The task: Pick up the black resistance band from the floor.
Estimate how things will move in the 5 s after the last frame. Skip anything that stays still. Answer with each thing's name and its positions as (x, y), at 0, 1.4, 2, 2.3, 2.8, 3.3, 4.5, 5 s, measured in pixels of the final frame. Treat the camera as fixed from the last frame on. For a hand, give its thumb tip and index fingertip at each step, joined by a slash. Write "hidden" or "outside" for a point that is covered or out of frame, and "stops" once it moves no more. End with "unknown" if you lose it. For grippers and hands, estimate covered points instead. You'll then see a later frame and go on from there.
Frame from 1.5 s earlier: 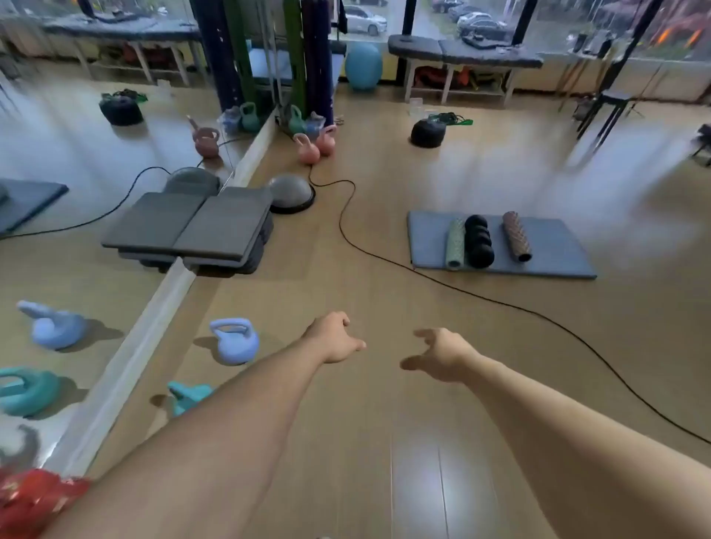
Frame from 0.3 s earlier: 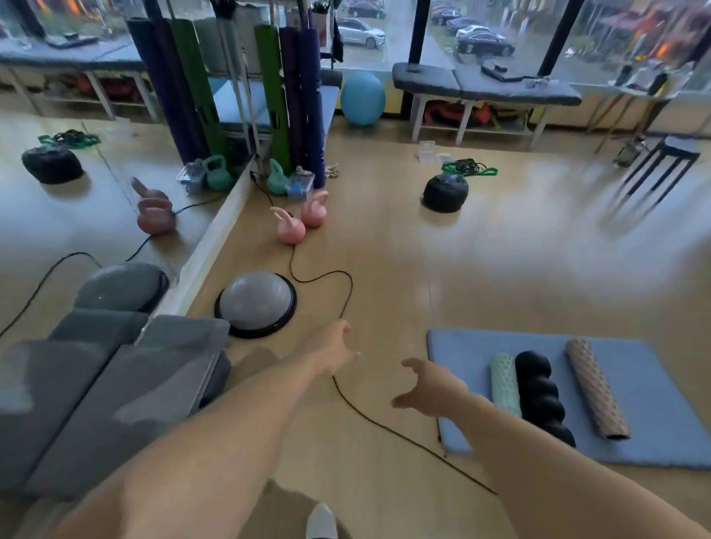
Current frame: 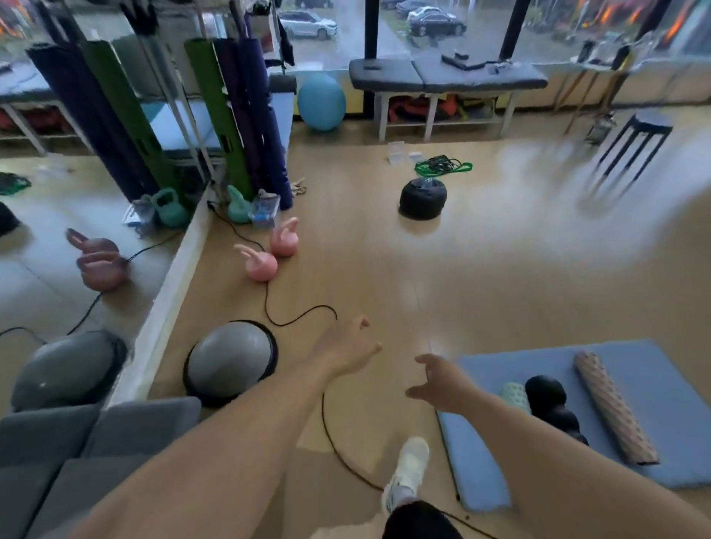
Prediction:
black resistance band: (439, 163) (439, 163) (439, 163) (439, 163) (439, 163) (439, 163) (439, 164) (433, 141)
left hand: (381, 344)/(366, 325) (410, 112)/(402, 111) (428, 85)/(420, 87) (426, 77)/(420, 78) (433, 75)/(427, 78) (429, 109)/(425, 111) (422, 157)/(422, 157) (432, 136)/(428, 134)
right hand: (405, 396)/(418, 360) (422, 115)/(435, 117) (435, 86)/(442, 88) (436, 75)/(444, 76) (443, 75)/(447, 77) (433, 112)/(434, 114) (436, 166)/(435, 166) (427, 128)/(427, 130)

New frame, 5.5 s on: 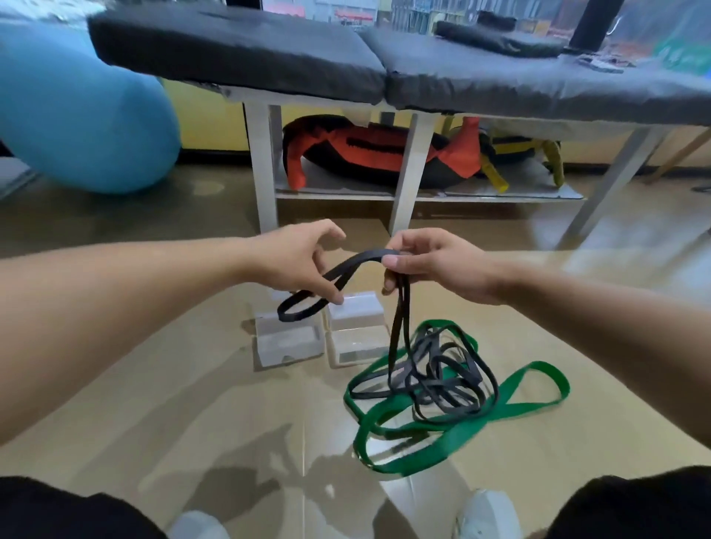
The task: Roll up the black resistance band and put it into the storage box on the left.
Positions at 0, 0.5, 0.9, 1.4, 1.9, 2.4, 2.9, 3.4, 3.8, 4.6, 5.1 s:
black resistance band: (398, 306) (391, 297) (350, 351) (358, 349) (356, 350) (364, 352) (348, 348) (331, 357) (339, 341) (345, 332) (340, 302)
left hand: (346, 300)/(350, 240) (310, 332)/(302, 336) (337, 356)/(326, 354) (311, 348)/(311, 344) (310, 342)/(315, 329) (308, 318)/(315, 317) (319, 322)/(327, 316) (318, 313)/(325, 303) (326, 313)/(328, 313) (333, 317)/(334, 297) (324, 293)/(335, 293)
right hand: (384, 262)/(388, 271) (375, 290)/(377, 294) (328, 358)/(318, 318) (355, 350)/(355, 350) (354, 349)/(347, 345) (344, 373)/(341, 320) (338, 372)/(352, 363) (342, 346)/(334, 333) (335, 349)/(325, 344) (336, 324)/(329, 307) (337, 307)/(335, 291)

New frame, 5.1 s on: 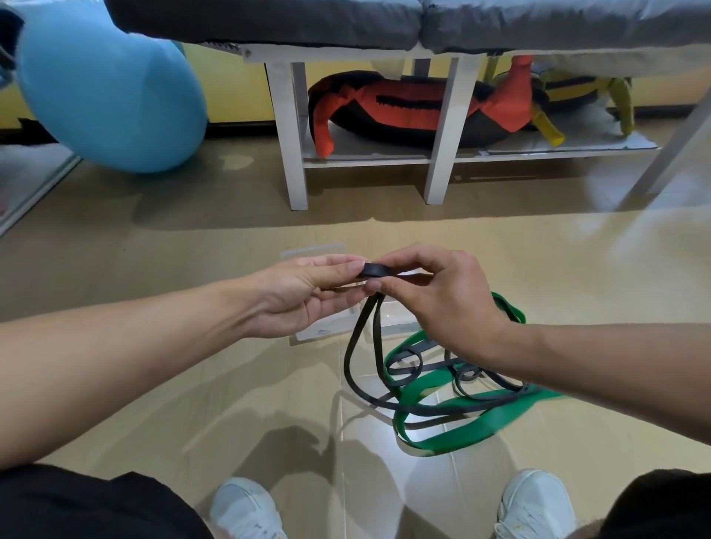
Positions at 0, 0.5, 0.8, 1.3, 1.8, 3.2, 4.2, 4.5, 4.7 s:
black resistance band: (375, 276) (388, 308) (390, 313) (395, 314) (397, 328) (380, 277) (383, 265) (377, 263) (394, 283)
left hand: (360, 267)/(372, 267) (394, 279)/(390, 287) (387, 282)/(387, 294) (389, 277)/(387, 284) (403, 284)/(383, 304) (371, 266)/(384, 286) (375, 254)/(388, 281) (369, 255)/(393, 290) (390, 267)/(390, 296)
right hand: (375, 283)/(372, 265) (376, 283)/(373, 269) (373, 292)/(375, 242) (374, 285)/(377, 234) (384, 304)/(360, 225) (376, 294)/(386, 213) (378, 282)/(392, 250) (375, 273)/(382, 256) (376, 288)/(379, 278)

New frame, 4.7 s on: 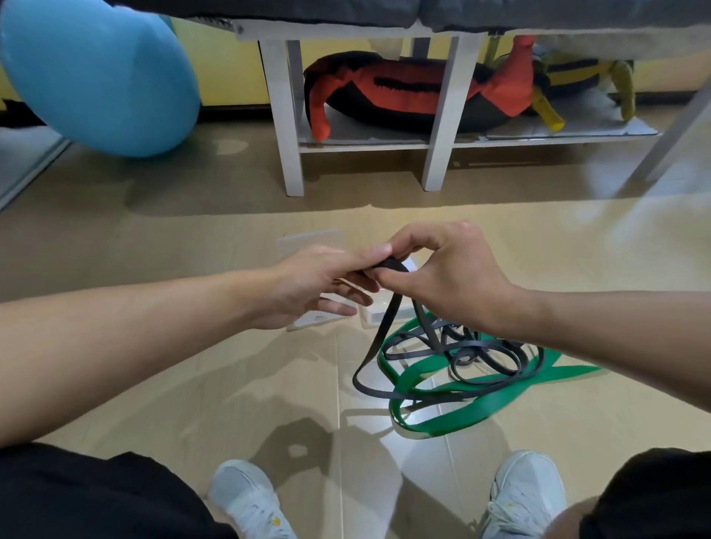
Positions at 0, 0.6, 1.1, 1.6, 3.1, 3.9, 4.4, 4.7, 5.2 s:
black resistance band: (391, 264) (400, 263) (377, 250) (391, 274) (389, 269) (377, 260) (369, 248) (386, 268) (369, 248)
left hand: (387, 248)/(387, 279) (390, 258)/(392, 279) (365, 249)/(383, 260) (391, 265)/(376, 282) (392, 254)/(381, 282) (382, 243)/(387, 277) (365, 232)/(382, 269) (388, 249)/(392, 280) (365, 227)/(389, 270)
right hand: (373, 270)/(376, 259) (371, 268)/(374, 253) (377, 263)/(377, 242) (378, 279)/(381, 268) (380, 278)/(391, 273) (382, 271)/(380, 263) (377, 264)/(378, 251) (381, 278)/(385, 272) (372, 261)/(373, 242)

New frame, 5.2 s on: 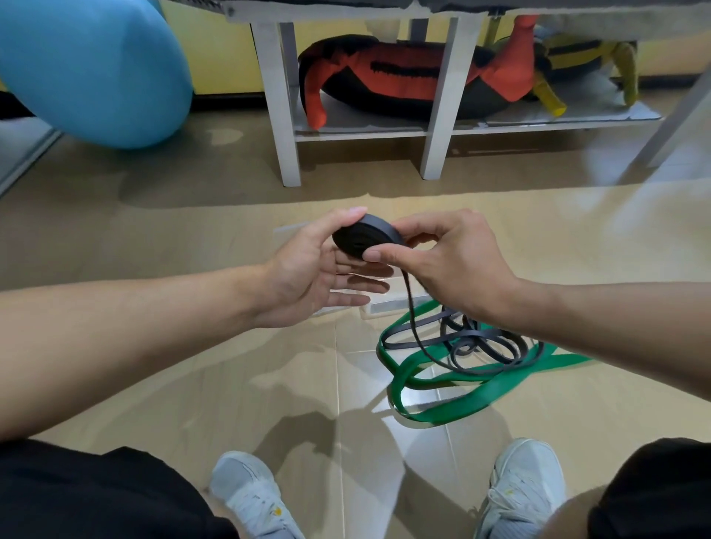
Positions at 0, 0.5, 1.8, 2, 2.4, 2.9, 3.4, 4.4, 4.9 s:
black resistance band: (367, 237) (380, 248) (374, 252) (376, 246) (364, 234) (382, 265) (366, 244) (368, 275) (368, 294)
left hand: (362, 215)/(388, 259) (381, 229)/(382, 266) (392, 246)/(383, 280) (377, 228)/(383, 272) (350, 209)/(385, 275) (395, 248)/(394, 274) (355, 215)/(382, 281) (355, 246)/(368, 242) (362, 297)/(361, 289)
right hand: (370, 250)/(371, 230) (372, 256)/(369, 240) (379, 261)/(375, 260) (371, 252)/(367, 241) (376, 250)/(372, 235) (384, 267)/(382, 269) (381, 259)/(377, 248) (383, 282)/(379, 274) (382, 291)/(402, 269)

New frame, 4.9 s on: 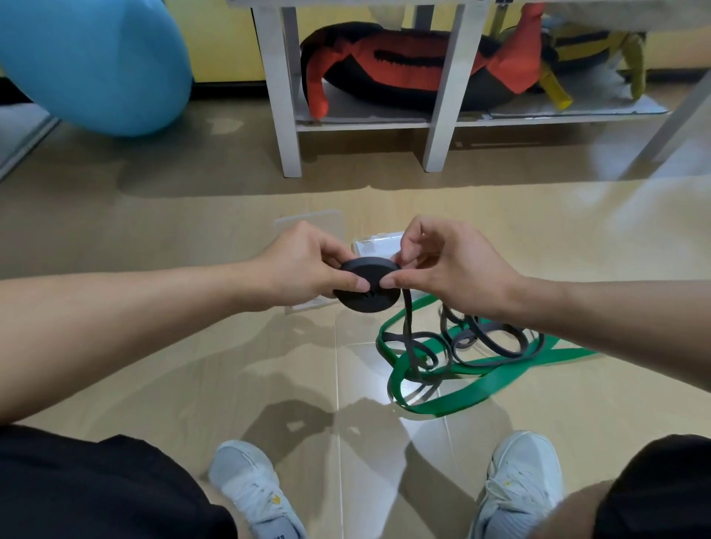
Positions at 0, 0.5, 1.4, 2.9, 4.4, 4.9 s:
black resistance band: (370, 284) (376, 303) (373, 301) (372, 289) stops
right hand: (384, 282)/(405, 260) (380, 298)/(381, 278) (380, 296)/(397, 274) (392, 292)/(406, 277) (406, 296)/(421, 278) (394, 287)/(409, 273)

